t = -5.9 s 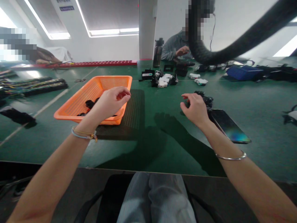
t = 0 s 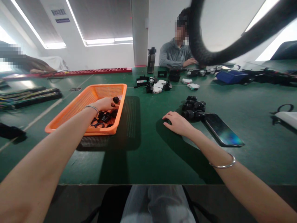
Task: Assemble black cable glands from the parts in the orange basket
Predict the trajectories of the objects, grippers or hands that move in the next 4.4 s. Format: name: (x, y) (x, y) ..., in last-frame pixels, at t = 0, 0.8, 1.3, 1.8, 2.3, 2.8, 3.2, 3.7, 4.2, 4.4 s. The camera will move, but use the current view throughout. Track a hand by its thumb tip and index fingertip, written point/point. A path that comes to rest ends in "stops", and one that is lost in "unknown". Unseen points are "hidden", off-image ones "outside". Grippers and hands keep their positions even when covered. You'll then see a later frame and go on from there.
black cable gland body: hidden hidden (145, 121) (149, 120) stops
black gland cap nut: (116, 100) (153, 123) (156, 122) stops
left hand: (114, 108)/(112, 109) (156, 127)/(160, 121) (147, 126)/(146, 118) (153, 121)/(147, 118) (153, 126)/(151, 120) (155, 128)/(151, 122) (150, 123)/(152, 119) stops
right hand: (163, 123)/(162, 120) (155, 121)/(154, 124) (156, 127)/(153, 120) (154, 128)/(153, 119) (156, 127)/(152, 118) (156, 128)/(152, 119) (156, 128)/(153, 119) (155, 127)/(154, 120) stops

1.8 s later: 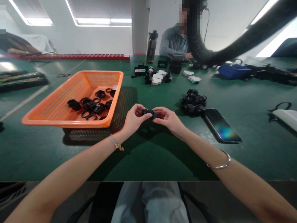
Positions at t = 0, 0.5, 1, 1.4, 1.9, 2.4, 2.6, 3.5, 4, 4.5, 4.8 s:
left hand: (151, 114)/(144, 111) (150, 120)/(148, 113) (152, 122)/(149, 115) (148, 116)/(150, 112) (148, 120)/(150, 111) (148, 118)/(150, 112) (148, 117)/(150, 111) (148, 118)/(150, 111) (148, 119)/(151, 112) stops
right hand: (152, 122)/(151, 112) (154, 120)/(150, 111) (154, 122)/(150, 112) (153, 122)/(150, 112) (153, 121)/(152, 113) (153, 122)/(154, 114) (154, 122)/(152, 114) (154, 121)/(153, 114) (154, 120)/(153, 114) (154, 118)/(154, 116) (154, 116)/(154, 117)

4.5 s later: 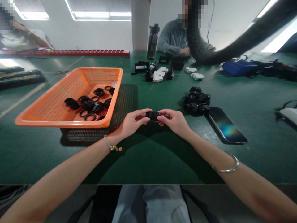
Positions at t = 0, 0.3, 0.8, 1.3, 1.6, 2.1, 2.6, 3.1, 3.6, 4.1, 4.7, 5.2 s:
left hand: (149, 120)/(152, 111) (149, 121)/(152, 111) (150, 117)/(150, 112) (150, 117)/(150, 112) (149, 116)/(149, 111) (149, 117)/(149, 111) (149, 118)/(148, 112) (148, 115)/(147, 110) (147, 113)/(147, 110) stops
right hand: (155, 118)/(155, 116) (155, 116)/(155, 117) (155, 116)/(155, 114) (156, 116)/(156, 111) (156, 122)/(155, 112) (155, 121)/(153, 112) (153, 120)/(152, 115) (154, 117)/(154, 110) (154, 118)/(152, 110) (153, 116)/(153, 113) (154, 113)/(155, 111) (156, 118)/(154, 109)

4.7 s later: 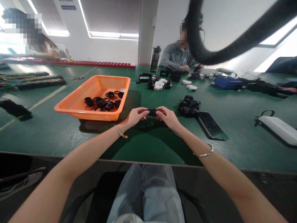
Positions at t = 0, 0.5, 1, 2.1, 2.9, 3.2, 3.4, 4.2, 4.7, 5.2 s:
left hand: (149, 112)/(149, 111) (149, 111)/(150, 111) (149, 112)/(150, 111) (149, 111)/(150, 111) (149, 112)/(149, 111) (150, 114)/(149, 110) (150, 116)/(150, 111) (151, 117)/(151, 115) (153, 121)/(150, 115) (151, 114)/(149, 118)
right hand: (154, 113)/(155, 112) (156, 117)/(154, 109) (155, 115)/(154, 111) (155, 118)/(155, 109) (154, 116)/(153, 111) (154, 116)/(153, 111) (154, 115)/(153, 112) (153, 119)/(151, 113) (153, 116)/(154, 120) (150, 118)/(151, 113)

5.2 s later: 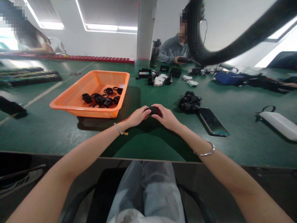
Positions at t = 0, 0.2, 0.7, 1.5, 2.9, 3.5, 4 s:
black cable gland body: (150, 110) (150, 111) (149, 111) (149, 111) (148, 110) (168, 101) (177, 102)
black gland cap nut: (155, 110) (155, 111) (154, 112) (154, 110) (154, 109) (172, 102) (181, 102)
left hand: (151, 110)/(149, 115) (151, 112)/(149, 115) (150, 116)/(150, 112) (150, 111)/(148, 114) (151, 114)/(150, 110) (149, 118)/(149, 111) (149, 120)/(150, 115)
right hand: (151, 115)/(151, 110) (151, 116)/(150, 110) (151, 112)/(150, 113) (151, 115)/(149, 108) (151, 112)/(151, 109) (168, 106)/(170, 100) (178, 103)/(180, 101)

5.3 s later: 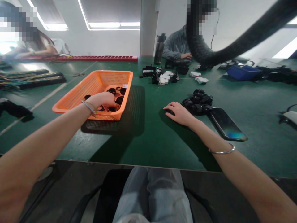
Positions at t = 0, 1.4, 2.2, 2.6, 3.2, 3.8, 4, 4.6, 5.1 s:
black cable gland body: (112, 107) hidden (149, 107) (150, 109) (155, 108) (155, 110) stops
black gland cap nut: (112, 91) (161, 105) (161, 110) (160, 111) (162, 109) stops
left hand: (120, 106)/(118, 107) (159, 111)/(162, 101) (155, 110)/(154, 105) (159, 110)/(153, 107) (157, 113)/(156, 105) (156, 109)/(154, 107) (156, 108)/(154, 107) (154, 107)/(153, 108) (154, 110)/(153, 107)
right hand: (166, 113)/(162, 111) (164, 104)/(155, 110) (161, 115)/(161, 106) (159, 117)/(159, 107) (161, 108)/(161, 106) (159, 114)/(159, 110) (159, 113)/(160, 107) (159, 117)/(158, 107) (160, 113)/(161, 106)

